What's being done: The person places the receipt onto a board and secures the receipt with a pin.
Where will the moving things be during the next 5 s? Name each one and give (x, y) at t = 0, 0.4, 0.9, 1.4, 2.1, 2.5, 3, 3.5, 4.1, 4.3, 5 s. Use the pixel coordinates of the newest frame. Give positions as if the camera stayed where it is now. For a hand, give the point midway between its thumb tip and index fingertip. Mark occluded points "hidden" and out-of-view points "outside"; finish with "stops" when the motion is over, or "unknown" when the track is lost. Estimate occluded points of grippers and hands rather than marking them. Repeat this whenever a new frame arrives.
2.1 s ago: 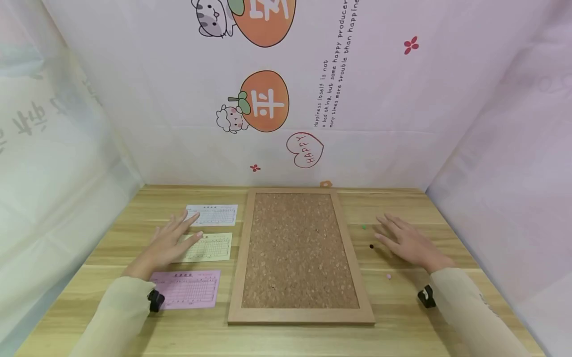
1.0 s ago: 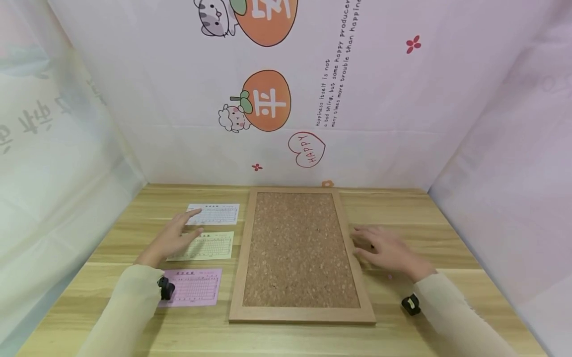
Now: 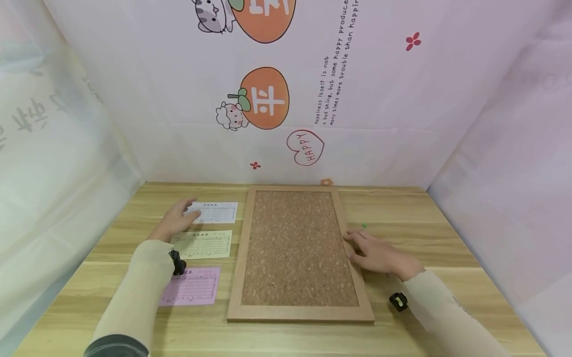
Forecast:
white paper receipt: (211, 212) (211, 212) (211, 212) (211, 212) (215, 210) (215, 209) (214, 212) (208, 205) (208, 197) (209, 197) (214, 196)
left hand: (204, 204) (200, 206) (198, 211) (201, 213) (206, 211) (206, 211) (199, 204) (188, 200) (187, 199) (188, 199) (194, 200)

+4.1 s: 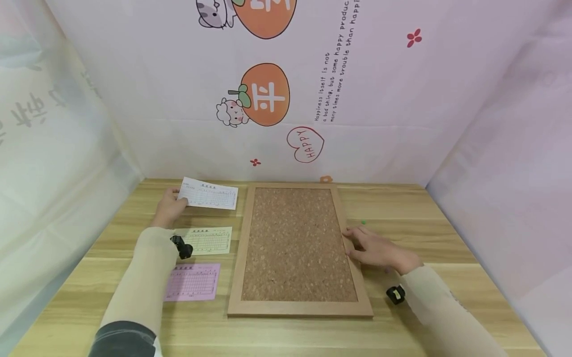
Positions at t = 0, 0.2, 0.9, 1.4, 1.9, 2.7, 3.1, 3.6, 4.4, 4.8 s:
white paper receipt: (208, 194) (209, 194) (215, 193) (227, 192) (243, 193) (264, 196) (272, 197) (279, 198) (287, 199) (292, 200)
left hand: (187, 196) (188, 196) (194, 197) (209, 197) (223, 197) (245, 199) (252, 200) (260, 199) (265, 197) (271, 203)
right hand: (351, 241) (351, 241) (350, 242) (351, 240) (347, 227) (332, 212) (322, 205) (314, 200) (318, 201) (321, 201)

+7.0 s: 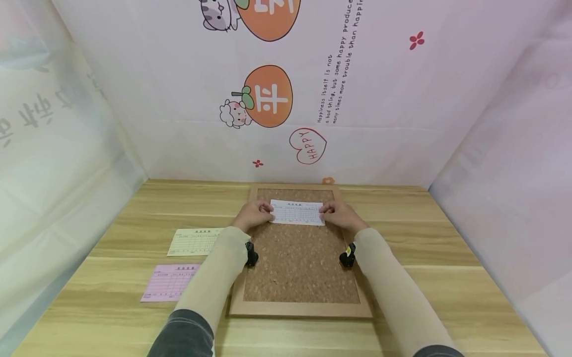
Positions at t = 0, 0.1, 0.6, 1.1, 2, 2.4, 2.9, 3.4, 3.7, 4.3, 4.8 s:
right hand: (326, 215) (326, 214) (326, 214) (326, 214) (330, 210) (340, 209) (363, 212) (372, 219) stops

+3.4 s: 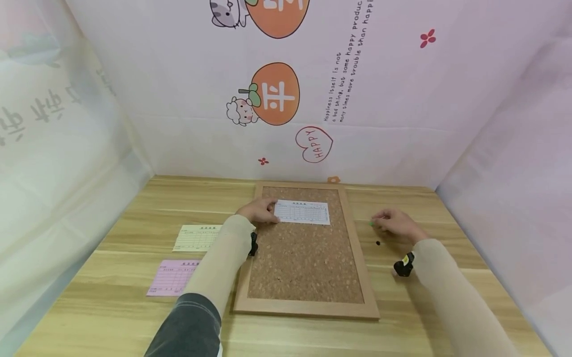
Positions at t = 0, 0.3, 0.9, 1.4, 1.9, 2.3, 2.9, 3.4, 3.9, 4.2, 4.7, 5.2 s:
green push pin: (372, 223) (372, 223) (370, 223) (370, 221) (363, 211) (355, 207) (329, 203) (316, 204) (302, 204) stops
right hand: (378, 219) (378, 220) (377, 223) (377, 221) (369, 209) (360, 206) (334, 201) (321, 200) (308, 200) stops

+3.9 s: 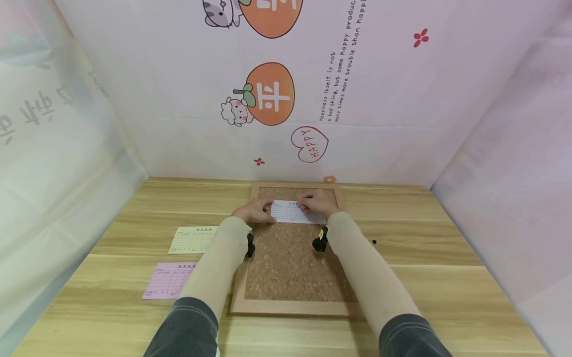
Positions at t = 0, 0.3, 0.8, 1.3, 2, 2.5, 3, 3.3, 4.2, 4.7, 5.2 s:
right hand: (304, 200) (302, 201) (301, 200) (301, 201) (302, 202) (302, 203) (304, 205) (303, 204) (301, 201) (314, 204) (327, 212)

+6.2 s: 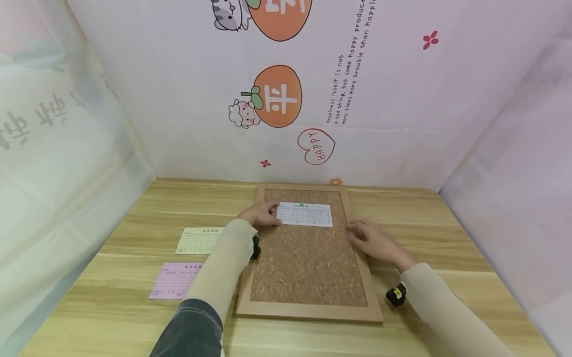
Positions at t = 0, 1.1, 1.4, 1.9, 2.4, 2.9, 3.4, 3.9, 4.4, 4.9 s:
yellow paper receipt: (205, 241) (205, 241) (205, 241) (205, 241) (205, 241) (205, 241) (205, 241) (205, 241) (222, 244) (223, 243)
left hand: (286, 212) (287, 211) (287, 211) (274, 217) (247, 224) (213, 231) (200, 237) (198, 240) stops

